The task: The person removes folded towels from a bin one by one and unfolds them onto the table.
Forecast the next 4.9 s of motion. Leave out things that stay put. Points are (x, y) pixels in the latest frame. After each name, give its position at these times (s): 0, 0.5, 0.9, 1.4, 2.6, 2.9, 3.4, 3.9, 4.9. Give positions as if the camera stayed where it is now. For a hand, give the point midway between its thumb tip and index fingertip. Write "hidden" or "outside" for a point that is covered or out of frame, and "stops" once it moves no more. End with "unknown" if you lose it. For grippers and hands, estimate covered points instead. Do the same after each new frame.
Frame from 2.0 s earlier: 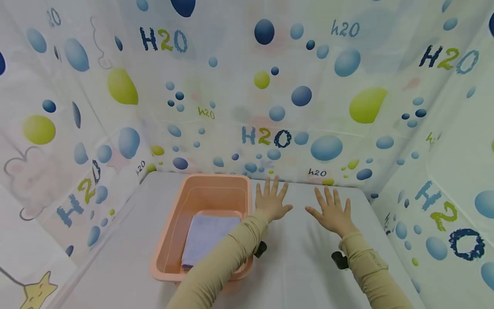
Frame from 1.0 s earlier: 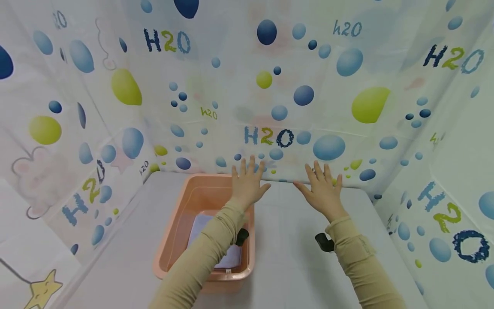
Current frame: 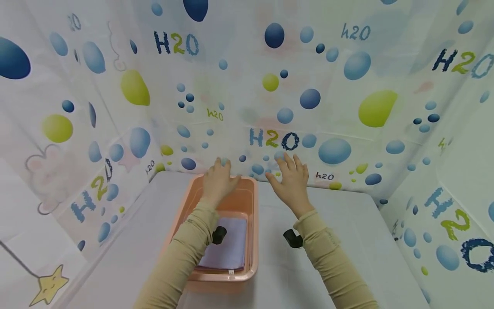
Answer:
left hand: (228, 169) (207, 180) (200, 185) (193, 184) stops
right hand: (265, 166) (246, 164) (233, 164) (212, 170) (206, 184) (204, 186) unknown

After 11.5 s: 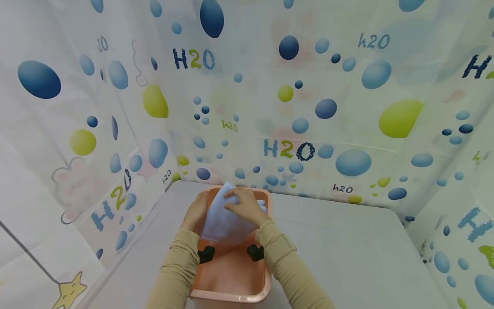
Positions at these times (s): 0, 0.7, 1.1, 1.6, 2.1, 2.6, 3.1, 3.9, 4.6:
light blue towel: (230, 218) (231, 211) (231, 208) (242, 204) (244, 197) (248, 193) (252, 197) (263, 204) (271, 206)
left hand: (200, 190) (196, 192) (206, 189) (218, 197) (215, 190) (217, 185) (219, 176) (230, 180) (245, 197)
right hand: (218, 201) (224, 193) (228, 189) (243, 184) (248, 179) (258, 177) (269, 185) (281, 190) (288, 196)

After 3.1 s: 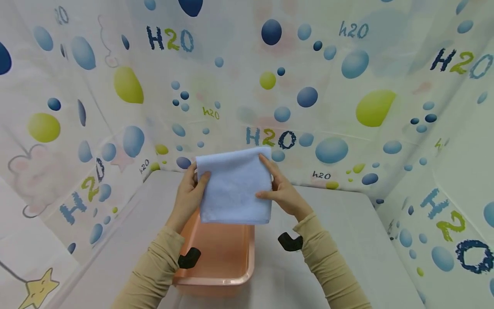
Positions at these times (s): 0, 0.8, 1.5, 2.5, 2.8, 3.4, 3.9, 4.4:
light blue towel: (235, 186) (246, 193) (254, 195) (282, 203) (298, 204) (319, 208) (318, 222) (300, 233)
left hand: (201, 166) (212, 170) (228, 187) (260, 193) (278, 192) (300, 191) (297, 210) (279, 224)
right hand: (252, 174) (264, 179) (271, 185) (296, 201) (311, 202) (327, 201) (324, 213) (306, 225)

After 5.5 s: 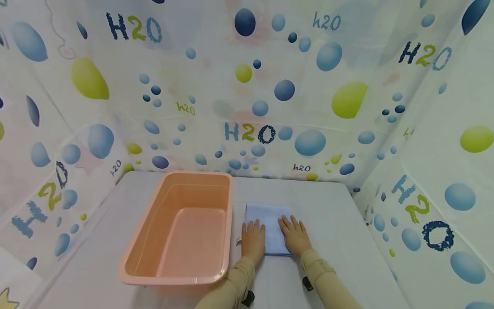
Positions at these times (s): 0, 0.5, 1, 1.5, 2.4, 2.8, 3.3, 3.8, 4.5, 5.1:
light blue towel: (269, 228) (266, 230) (267, 230) (269, 224) (275, 220) stops
left hand: (256, 232) (272, 256) (283, 254) (280, 253) (266, 244) (264, 249) (260, 251) stops
right hand: (277, 226) (269, 222) (274, 218) (286, 221) (292, 234) (290, 237) (268, 237) (262, 234) (265, 227) (263, 220)

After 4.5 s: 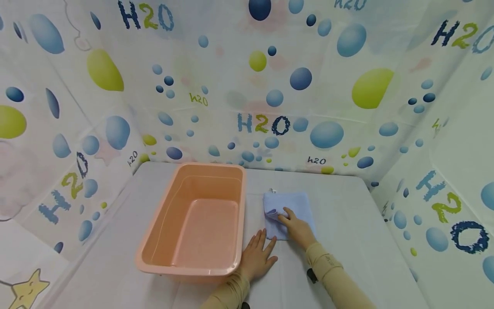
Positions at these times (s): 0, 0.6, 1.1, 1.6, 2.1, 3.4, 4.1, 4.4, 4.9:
light blue towel: (289, 215) (288, 215) (287, 216) (291, 215) (300, 217) (314, 219) (317, 219) (314, 219) (298, 219)
right hand: (277, 221) (276, 214) (284, 210) (297, 211) (319, 217) (347, 235) (311, 229) (306, 227) (299, 222)

